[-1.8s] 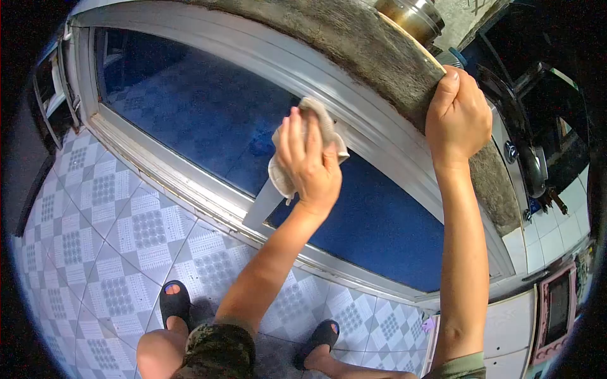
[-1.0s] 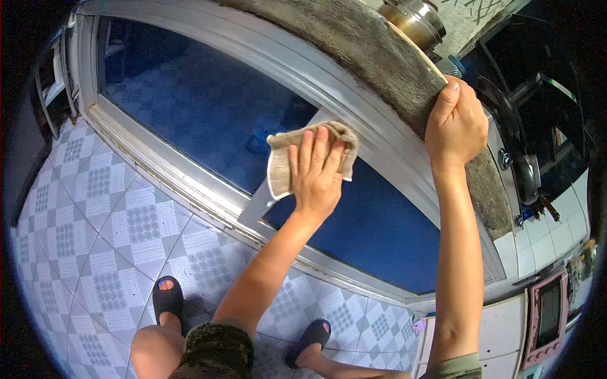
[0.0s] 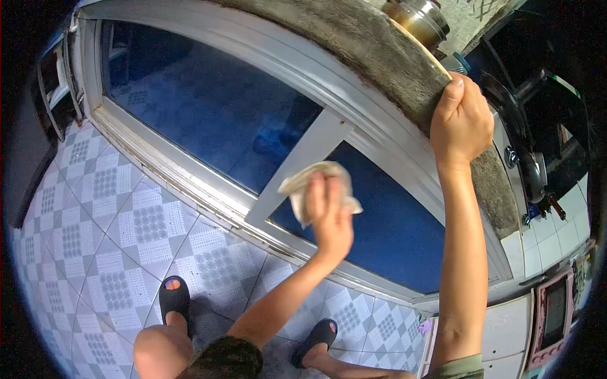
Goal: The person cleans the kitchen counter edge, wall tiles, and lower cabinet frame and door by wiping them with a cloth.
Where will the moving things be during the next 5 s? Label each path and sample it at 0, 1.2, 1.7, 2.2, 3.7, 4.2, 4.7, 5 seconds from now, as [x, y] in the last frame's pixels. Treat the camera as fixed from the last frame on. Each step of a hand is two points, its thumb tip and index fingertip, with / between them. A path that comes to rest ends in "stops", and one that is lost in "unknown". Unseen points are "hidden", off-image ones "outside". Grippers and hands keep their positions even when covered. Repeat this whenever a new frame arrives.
beige cleaning cloth: [319, 189] [307, 217] [291, 127] [277, 152] [275, 181] [262, 222] [324, 120] [310, 142]
left hand: [345, 204]/[336, 179] [318, 224]/[293, 206] [314, 145]/[282, 116] [302, 157]/[288, 141] [296, 184]/[288, 179] [267, 220]/[262, 217] [351, 125]/[336, 110] [335, 159]/[325, 139]
right hand: [455, 78]/[451, 81] [455, 78]/[452, 83] [457, 79]/[451, 79] [458, 77]/[451, 75] [458, 77]/[451, 77] [457, 78]/[451, 77] [455, 78]/[450, 78] [407, 99]/[451, 66]

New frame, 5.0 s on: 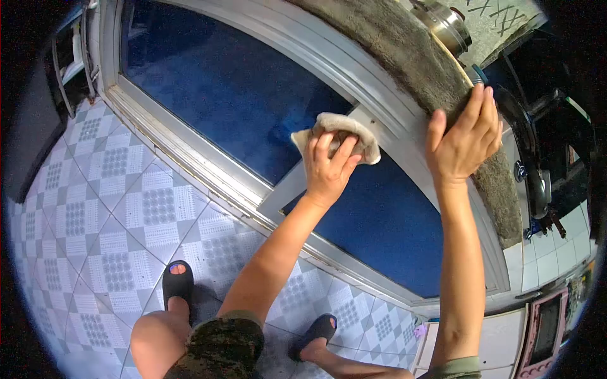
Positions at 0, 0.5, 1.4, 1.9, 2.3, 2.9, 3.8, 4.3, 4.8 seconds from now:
beige cleaning cloth: [338, 137] [300, 172] [357, 95] [397, 136] [369, 105] [375, 110] [394, 118] [409, 142] [377, 257]
left hand: [360, 156]/[353, 136] [316, 188]/[312, 175] [365, 125]/[385, 112] [404, 165]/[423, 151] [374, 126]/[383, 99] [374, 131]/[390, 106] [394, 140]/[409, 115] [402, 162]/[426, 154] [394, 250]/[402, 233]
right hand: [437, 107]/[479, 83] [428, 185]/[420, 161] [429, 198]/[428, 167] [429, 198]/[427, 169] [432, 194]/[428, 168] [430, 196]/[427, 168] [431, 197]/[428, 169] [431, 194]/[430, 169] [424, 196]/[426, 172]

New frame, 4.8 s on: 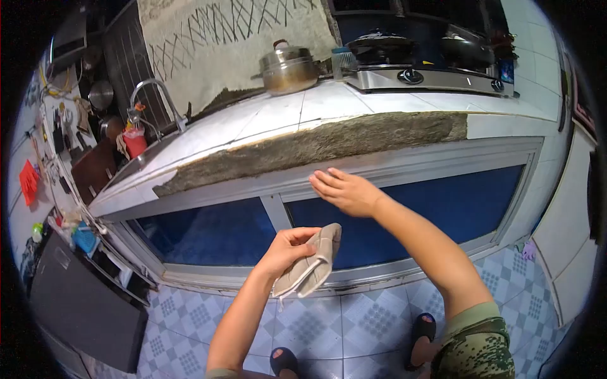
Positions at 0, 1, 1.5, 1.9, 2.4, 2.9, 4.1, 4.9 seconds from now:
beige cleaning cloth: [313, 261] [395, 187] [349, 183] [322, 188] [375, 176] [316, 197] [416, 187] [373, 184]
left hand: [317, 250]/[323, 235] [295, 209]/[273, 183] [293, 205]/[281, 182] [293, 205]/[283, 182] [296, 207]/[268, 186] [289, 211]/[267, 186] [296, 206]/[269, 185] [324, 210]/[325, 185]
right hand: [335, 198]/[319, 187] [369, 184]/[372, 182] [326, 190]/[328, 168] [316, 201]/[301, 188] [370, 185]/[358, 168] [302, 213]/[288, 198] [407, 200]/[394, 187] [349, 196]/[342, 176]

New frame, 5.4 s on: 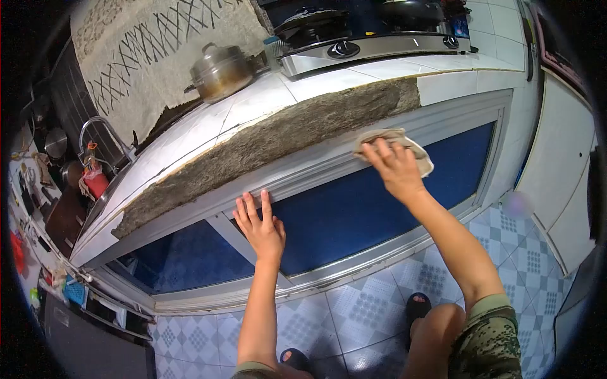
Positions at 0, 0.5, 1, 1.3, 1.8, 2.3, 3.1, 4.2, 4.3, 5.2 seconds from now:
beige cleaning cloth: [396, 150] [333, 176] [418, 133] [337, 178] [405, 155] [306, 193] [369, 152] [414, 140] [410, 141] [386, 153]
right hand: [382, 166]/[360, 148] [307, 191]/[294, 169] [409, 156]/[414, 127] [323, 193]/[319, 165] [395, 169]/[380, 148] [290, 211]/[277, 188] [346, 167]/[339, 147] [396, 144]/[398, 130] [391, 147]/[394, 132] [369, 159]/[368, 139]

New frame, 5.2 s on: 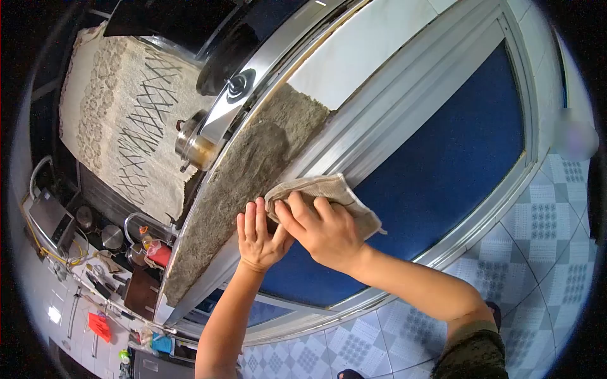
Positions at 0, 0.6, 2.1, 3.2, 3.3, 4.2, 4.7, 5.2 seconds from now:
beige cleaning cloth: [322, 201] [352, 171] [353, 197] [442, 113] [436, 93] [414, 151] [424, 157] [439, 131]
right hand: [297, 222]/[281, 202] [326, 192]/[314, 163] [327, 216]/[310, 202] [429, 122]/[418, 97] [434, 116]/[429, 86] [395, 160]/[391, 141] [406, 169]/[398, 156] [426, 144]/[420, 125]

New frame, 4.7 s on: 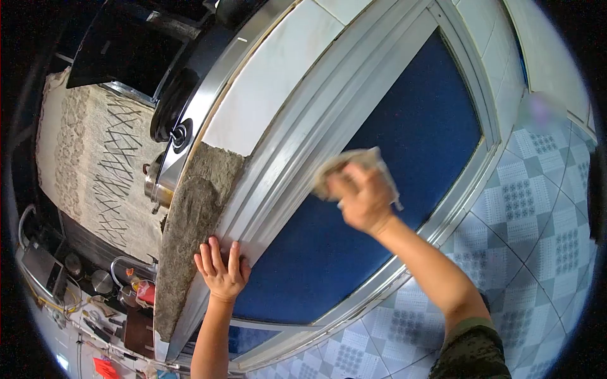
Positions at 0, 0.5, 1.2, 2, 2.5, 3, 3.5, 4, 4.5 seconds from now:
beige cleaning cloth: [357, 174] [365, 146] [380, 104] [374, 114] [371, 81] [392, 44] outside [362, 122] [404, 41]
left hand: [241, 259]/[232, 241] [241, 259]/[232, 242] [277, 239]/[273, 213] [295, 196]/[292, 167] [295, 197]/[291, 167] [301, 196]/[289, 167] [303, 198]/[285, 168] [306, 195]/[286, 166] [312, 199]/[292, 166]
right hand: [340, 189]/[329, 179] [353, 162]/[342, 146] [363, 128]/[344, 116] [354, 131]/[335, 119] [357, 97]/[345, 76] [376, 53]/[363, 32] [426, 2]/outside [344, 143]/[329, 120] [409, 57]/[406, 38]

